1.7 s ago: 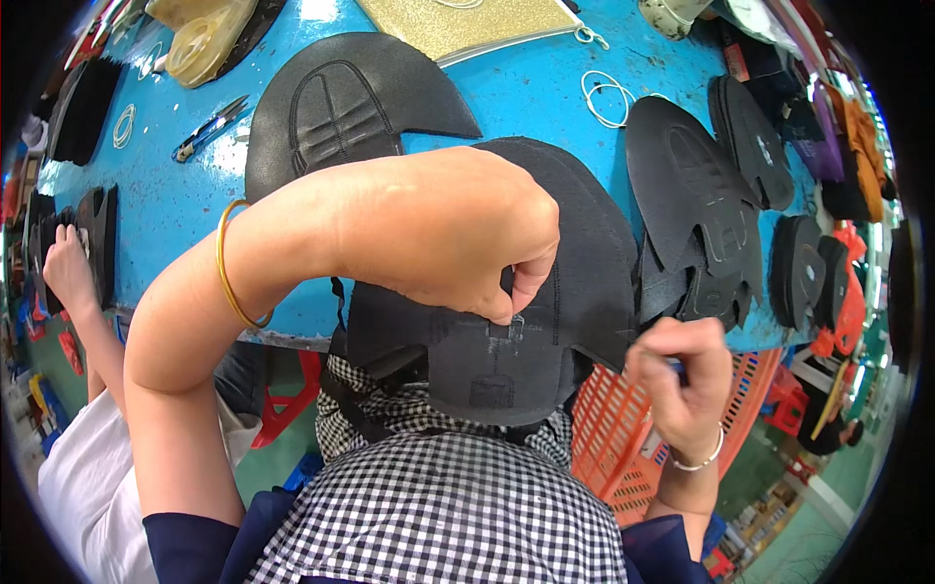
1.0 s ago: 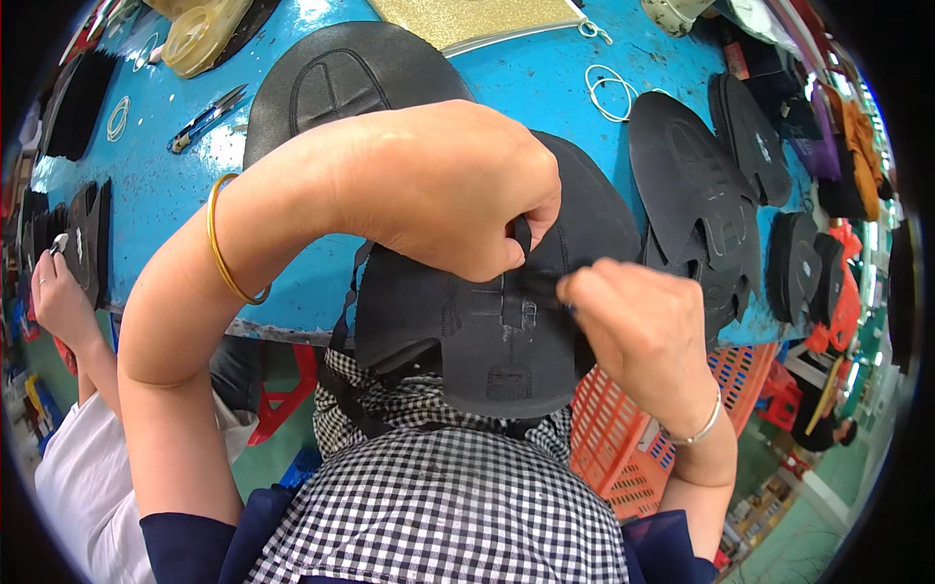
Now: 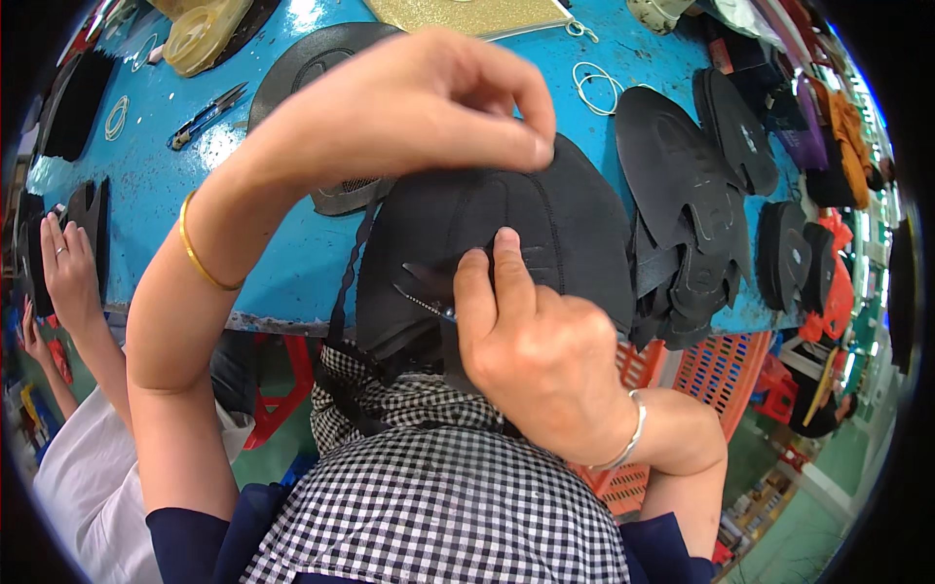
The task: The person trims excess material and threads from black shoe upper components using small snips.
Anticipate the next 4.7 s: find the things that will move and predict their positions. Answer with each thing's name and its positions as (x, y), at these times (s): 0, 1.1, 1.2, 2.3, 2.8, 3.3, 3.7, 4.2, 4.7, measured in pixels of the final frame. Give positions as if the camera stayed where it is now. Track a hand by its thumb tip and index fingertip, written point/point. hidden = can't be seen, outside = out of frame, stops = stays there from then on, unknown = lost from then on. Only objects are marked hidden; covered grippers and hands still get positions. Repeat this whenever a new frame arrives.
blue-handled thread snips: (443, 308) hidden hidden (570, 326) (578, 246) (513, 315) (485, 300) hidden hidden
long black fabric tape: (355, 255) (458, 130) (457, 139) (514, 243) (500, 212) (498, 160) (520, 11) (473, 49) (466, 132)
black shoe upper: (500, 251) (725, 243) (720, 250) (685, 192) stops
black shoe upper: hidden (545, 245) (545, 245) (545, 245) (545, 245) (545, 245) (545, 245) (716, 211) (717, 244)
left hand: (525, 160)/(519, 155) (498, 179)/(486, 164) (497, 200)/(491, 180) (506, 259)/(505, 221) (490, 226)/(493, 216) (505, 191)/(507, 183) (471, 1)/(489, 19) (440, 35)/(422, 39) (511, 180)/(486, 160)
right hand: (489, 292)/(502, 257) (764, 307)/(751, 276) (763, 306)/(750, 279) (583, 312)/(595, 310) (572, 267)/(587, 241) (538, 305)/(534, 269) (502, 321)/(505, 271) (734, 285)/(738, 243) (756, 308)/(750, 277)

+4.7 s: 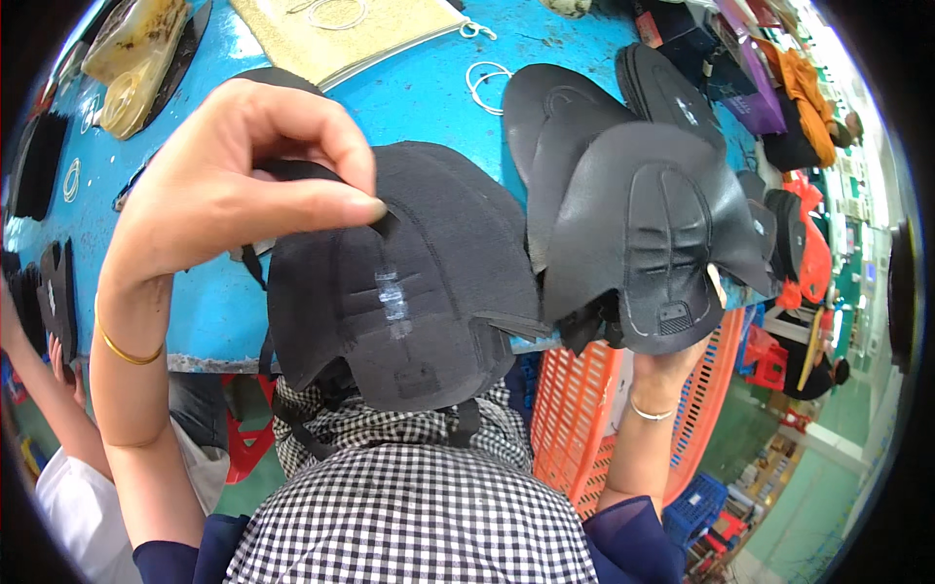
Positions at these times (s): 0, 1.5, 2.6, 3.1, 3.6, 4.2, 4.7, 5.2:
blue-handled thread snips: hidden (467, 323) (378, 346) (723, 240) (761, 301) (506, 336) (475, 326) (476, 272)
long black fabric tape: (314, 175) (384, 252) (341, 153) (293, 164) (363, 246) (412, 296) (408, 277) (398, 243)
black shoe upper: (657, 234) (580, 184) (580, 184) hidden hidden hidden hidden hidden
black shoe upper: (392, 277) (392, 277) (392, 277) (637, 178) (578, 167) stops
left hand: (363, 212)/(340, 197) (386, 271)/(380, 241) (356, 176)/(359, 166) (259, 178)/(256, 166) (386, 291)/(383, 273) (402, 304)/(400, 286) (393, 283)/(400, 259) (378, 254)/(389, 242)
right hand: (711, 296)/(701, 263) (485, 318)/(491, 311) (427, 344)/(413, 314) (710, 246)/(677, 213) (772, 291)/(759, 264) (506, 333)/(506, 319) (487, 330)/(498, 322) (476, 289)/(484, 262)

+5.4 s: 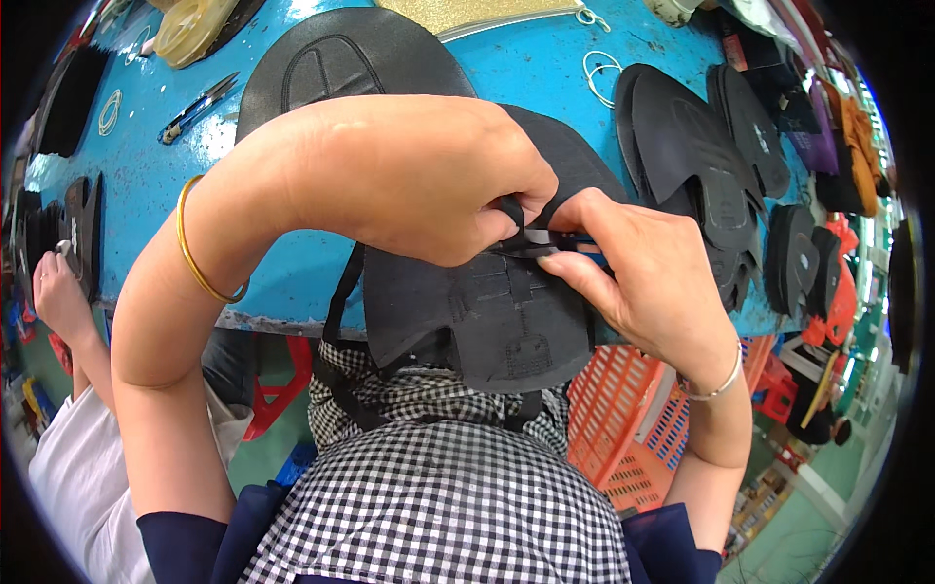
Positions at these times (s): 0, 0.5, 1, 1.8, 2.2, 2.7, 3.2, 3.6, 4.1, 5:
blue-handled thread snips: (558, 242) (466, 313) (627, 317) (769, 316) (687, 385) (698, 354) (790, 313) (686, 334) (551, 322) (562, 230)
long black fabric tape: (511, 212) (565, 119) (496, 75) (470, 202) (441, 200) (440, 205) (472, 219) (513, 263) (520, 273) (522, 204)
black shoe upper: (504, 267) (504, 267) (711, 212) (706, 223) (705, 249) (702, 239) (707, 221) stops
left hand: (487, 221)/(500, 208) (520, 118)/(524, 111) (456, 66)/(424, 57) (507, 261)/(496, 238) (477, 251)/(463, 230) (478, 251)/(467, 232) (496, 265)/(497, 247) (506, 279)/(499, 268) (508, 276)/(510, 259) (491, 209)/(488, 196)
right hand: (553, 262)/(577, 226) (498, 319)/(505, 289) (768, 272)/(754, 234) (727, 294)/(746, 299) (671, 330)/(694, 355) (675, 322)/(696, 341) (776, 323)/(774, 317) (662, 327)/(680, 310) (571, 316)/(582, 319) (561, 243)/(584, 222)

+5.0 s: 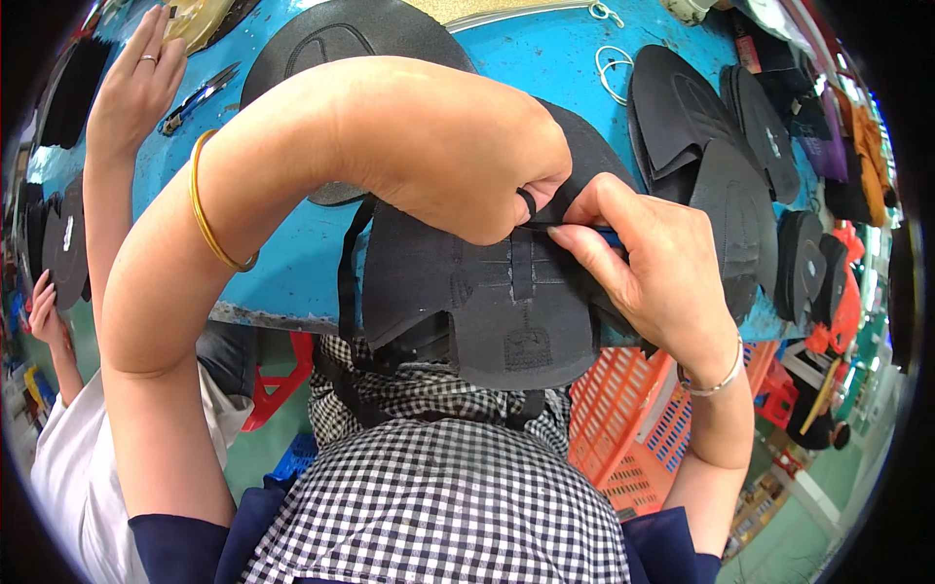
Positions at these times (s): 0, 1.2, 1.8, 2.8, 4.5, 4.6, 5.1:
blue-handled thread snips: (567, 229) hidden (780, 319) (569, 285) hidden hidden (788, 315)
long black fabric tape: (526, 201) (507, 105) (509, 229) (516, 212) (520, 112) (530, 133) (506, 236)
black shoe upper: (511, 255) (727, 235) (710, 204) (710, 204) hidden hidden hidden
black shoe upper: hidden (511, 261) (511, 261) (511, 261) (722, 241) (735, 239) (718, 182)
left hand: (493, 206)/(491, 192) (485, 106)/(462, 94) (502, 264)/(498, 249) (496, 213)/(499, 205) (502, 106)/(475, 104) (512, 124)/(483, 110) (502, 267)/(493, 255)
right hand: (565, 243)/(590, 222) (747, 330)/(753, 281) (804, 321)/(787, 288) (582, 278)/(591, 272) (753, 309)/(730, 256) (763, 316)/(745, 264) (802, 316)/(791, 284)

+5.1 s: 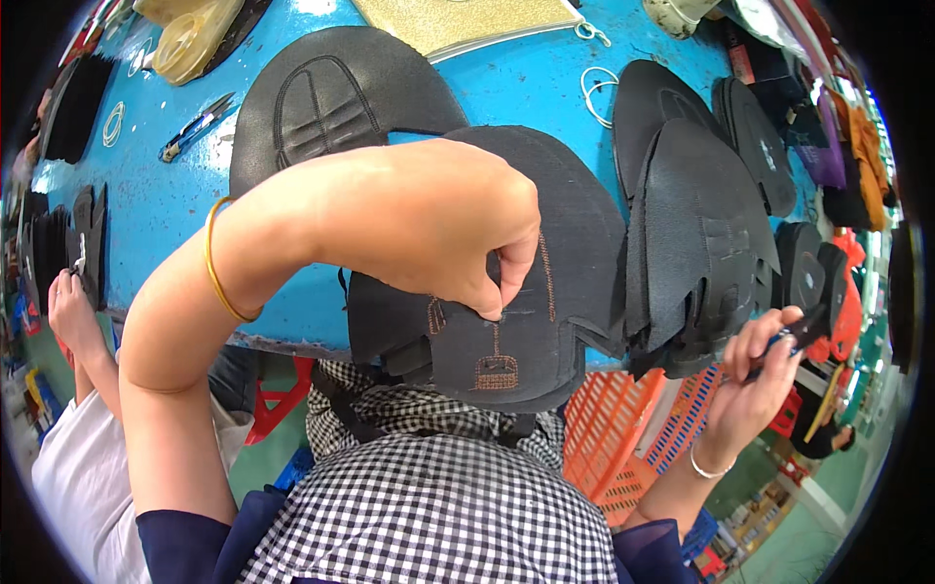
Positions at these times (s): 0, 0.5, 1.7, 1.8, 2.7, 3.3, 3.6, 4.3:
blue-handled thread snips: (782, 340) (561, 331) (568, 271) (575, 264) (491, 360) (435, 338) hidden hidden
long black fabric tape: (494, 269) (504, 277) (489, 212) (488, 211) (506, 211) (487, 184) (435, 38) (432, 157)
black shoe upper with orange stitching: (504, 299) (504, 299) (504, 299) (504, 299) (504, 299) (504, 299) (493, 278) (751, 282)
left hand: (489, 299)/(482, 287) (495, 296)/(494, 276) (487, 237)/(483, 223) (487, 238)/(483, 224) (494, 231)/(491, 213) (509, 215)/(495, 205) (399, 53)/(425, 63) (408, 141)/(386, 129)
right hand: (795, 340)/(786, 308) (569, 335)/(580, 329) (557, 281)/(593, 269) (560, 280)/(596, 268) (513, 352)/(512, 304) (479, 333)/(483, 294) (550, 300)/(549, 291) (743, 366)/(768, 337)

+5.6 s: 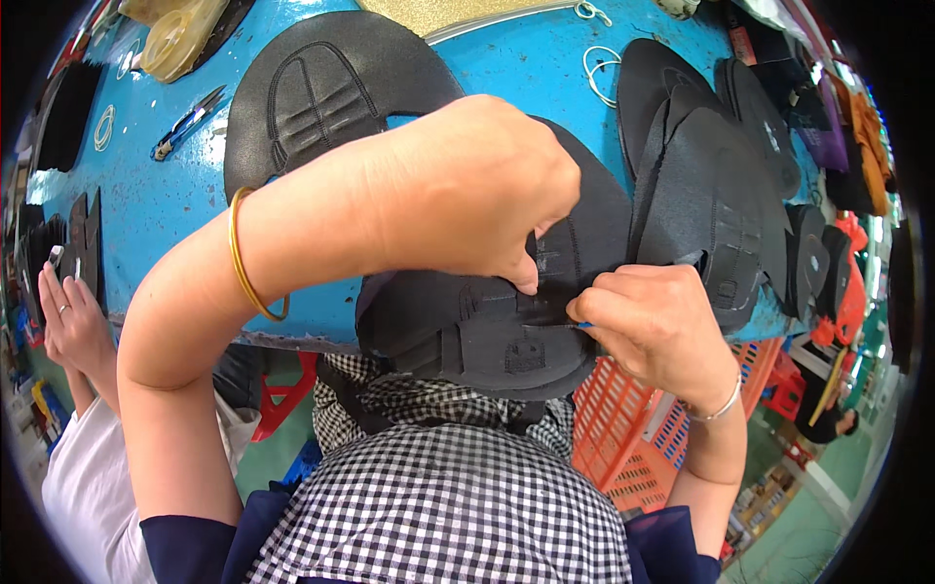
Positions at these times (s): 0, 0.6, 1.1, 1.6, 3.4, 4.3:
blue-handled thread snips: (579, 323) (590, 249) (482, 313) hidden (746, 314) (611, 314)
long black fabric tape: (532, 248) (527, 212) (465, 69) (372, 263) hidden (536, 260)
black shoe upper: (526, 280) (526, 280) (526, 280) (734, 202) (726, 157) (726, 157)
left hand: (522, 263)/(522, 229) (509, 224)/(508, 210) (472, 94)/(469, 102) (409, 273)/(400, 265) unknown
right hand: (588, 318)/(602, 315) (587, 273)/(611, 240) (518, 322)/(518, 264) (802, 255)/(786, 229) (724, 307)/(744, 276) (612, 309)/(618, 295)

